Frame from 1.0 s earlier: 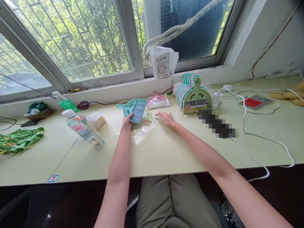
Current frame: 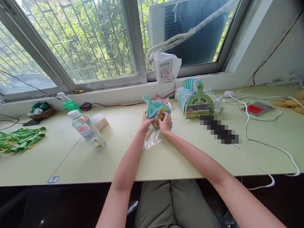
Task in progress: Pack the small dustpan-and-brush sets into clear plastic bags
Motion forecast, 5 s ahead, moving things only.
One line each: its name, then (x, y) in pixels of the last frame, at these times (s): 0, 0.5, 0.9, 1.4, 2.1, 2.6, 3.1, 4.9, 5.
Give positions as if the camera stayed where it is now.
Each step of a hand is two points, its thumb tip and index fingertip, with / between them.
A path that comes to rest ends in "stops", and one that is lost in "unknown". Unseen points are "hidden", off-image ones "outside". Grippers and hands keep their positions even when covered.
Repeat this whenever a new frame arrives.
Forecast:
teal dustpan-and-brush set: (156, 110) (164, 111) (172, 117) (157, 120) (160, 109) (161, 104) (160, 105) (152, 116) (153, 115)
yellow-green printed label card: (159, 119) (169, 113) (179, 116) (162, 119) (166, 115) (168, 112) (167, 110) (163, 113) (163, 112)
clear plastic bag: (151, 137) (153, 138) (147, 128) (148, 122) (156, 107) (160, 100) (157, 100) (152, 119) (154, 118)
left hand: (158, 117)/(150, 111) (152, 129)/(152, 122) (148, 121)/(151, 123) (154, 116)/(156, 112) (157, 110)/(155, 108) (159, 109)/(163, 108) (159, 113)/(164, 112) (157, 118)/(162, 119) (158, 118)/(161, 120)
right hand: (160, 118)/(162, 113) (169, 113)/(170, 110) (177, 117)/(177, 114) (161, 120)/(161, 117) (165, 114)/(167, 112) (168, 110)/(168, 108) (167, 107)/(167, 107) (159, 117)/(163, 110) (160, 117)/(164, 110)

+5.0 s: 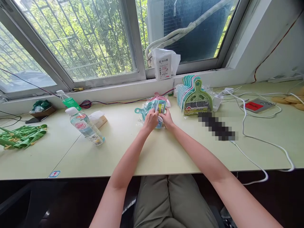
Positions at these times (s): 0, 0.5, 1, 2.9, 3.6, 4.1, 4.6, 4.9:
teal dustpan-and-brush set: (151, 113) (151, 116) (159, 109) (155, 111) (159, 114) (161, 110) (156, 114) (156, 110)
yellow-green printed label card: (161, 110) (160, 111) (163, 111) (156, 110) (158, 115) (161, 110) (157, 115) (156, 112)
clear plastic bag: (149, 115) (149, 118) (157, 111) (153, 114) (159, 114) (161, 110) (156, 114) (156, 110)
left hand: (155, 116)/(159, 118) (158, 119)/(160, 115) (158, 119)/(159, 115) (154, 120)/(154, 112) (159, 130)/(158, 112) (161, 115)/(163, 111) (152, 118)/(147, 111) (150, 116)/(149, 109)

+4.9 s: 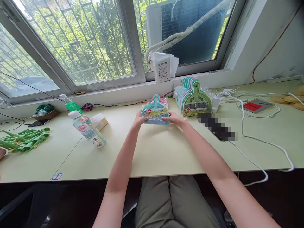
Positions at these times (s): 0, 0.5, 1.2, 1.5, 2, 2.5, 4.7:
teal dustpan-and-brush set: (156, 112) (121, 107) stops
pink dustpan: (162, 103) (162, 103) (152, 115) (148, 113) (154, 114) (155, 110) (178, 102)
pink brush with white bristles: (157, 104) (157, 104) (154, 118) (150, 114) (155, 114) (155, 111) (180, 103)
yellow-green printed label card: (156, 114) (121, 108) stops
yellow-green printed label card: hidden (155, 106) (157, 122) (155, 118) (164, 121) (164, 119) (163, 118)
clear plastic bag: (156, 112) (121, 108) stops
clear plastic bag: (157, 103) (157, 103) (154, 117) (151, 112) (157, 113) (155, 107) (127, 110)
left hand: (150, 119)/(149, 111) (126, 111)/(112, 109) (152, 115)/(152, 113) (145, 113)/(147, 113) (143, 110)/(147, 114) (141, 110)/(144, 109) (129, 113)/(127, 113)
right hand: (161, 120)/(161, 115) (166, 105)/(170, 104) (160, 120)/(159, 116) (161, 117)/(161, 121) (163, 117)/(165, 116) (163, 114)/(165, 113) (178, 110)/(179, 109)

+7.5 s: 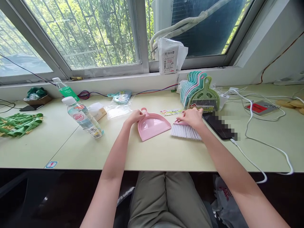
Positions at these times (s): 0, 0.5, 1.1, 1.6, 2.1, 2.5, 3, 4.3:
pink dustpan: (152, 125) (158, 123) (178, 126) (178, 126) (177, 124) (169, 124) (144, 106) (165, 109)
pink brush with white bristles: (185, 127) (198, 129) (177, 127) (178, 128) (177, 126) (169, 123) (144, 106) (166, 109)
left hand: (144, 116)/(139, 117) (146, 114)/(144, 119) (160, 122)/(161, 122) (163, 119)/(168, 118) (160, 121)/(165, 121) (170, 116)/(171, 112) (144, 108)/(142, 105) (165, 113)/(162, 104)
right hand: (177, 117)/(185, 119) (189, 121)/(191, 115) (169, 122)/(168, 120) (171, 120)/(171, 120) (170, 122)/(170, 122) (171, 111)/(170, 110) (163, 120)/(165, 121) (168, 113)/(169, 110)

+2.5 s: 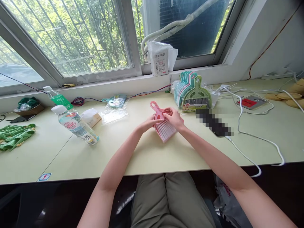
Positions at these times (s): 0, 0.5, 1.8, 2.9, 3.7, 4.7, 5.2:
pink dustpan: (164, 125) (139, 109) (159, 110) (170, 110) (166, 112) (153, 118) (163, 107)
pink brush with white bristles: (163, 124) (139, 109) (160, 110) (170, 110) (166, 112) (156, 119) (164, 107)
yellow-green printed label card: hidden (167, 115) (160, 116) (170, 113) (166, 114) (153, 122) (163, 114)
clear plastic bag: (114, 117) (114, 117) (114, 117) (147, 126) (128, 118) (144, 109) (159, 105)
left hand: (164, 118)/(165, 113) (138, 111)/(136, 108) (159, 114)/(156, 106) (151, 126)/(153, 121) (136, 116)/(142, 114) (156, 113)/(159, 109) (159, 110)/(160, 109)
right hand: (165, 112)/(164, 111) (158, 122)/(160, 123) (163, 114)/(163, 111) (173, 113)/(174, 109) (171, 114)/(171, 109) (158, 119)/(159, 116) (168, 112)/(170, 111)

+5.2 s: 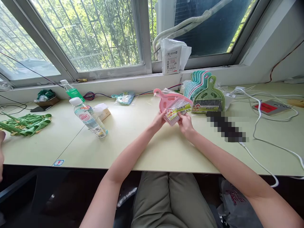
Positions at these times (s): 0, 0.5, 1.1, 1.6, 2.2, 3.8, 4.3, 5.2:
pink dustpan: (172, 106) (172, 108) (169, 101) (168, 106) (160, 111) (161, 110) (169, 106) (128, 97)
pink brush with white bristles: (173, 106) (173, 108) (170, 102) (168, 107) (160, 112) (161, 111) (169, 107) (129, 97)
yellow-green printed label card: (178, 111) (176, 113) (173, 107) (170, 110) (162, 113) (162, 114) (169, 113) (131, 98)
clear plastic bag: (171, 103) (171, 105) (166, 99) (166, 106) (159, 111) (161, 112) (168, 107) (128, 97)
left hand: (168, 108)/(169, 108) (174, 117)/(166, 109) (168, 110)/(162, 104) (162, 112)/(162, 107) (158, 113)/(159, 110) (155, 116)/(157, 113) (164, 112)/(163, 103) (139, 108)/(140, 107)
right hand: (177, 111)/(180, 110) (176, 113)/(179, 110) (188, 101)/(182, 103) (173, 114)/(175, 116) (173, 117)/(168, 112) (173, 116)/(169, 117) (175, 115)/(176, 106) (215, 102)/(221, 98)

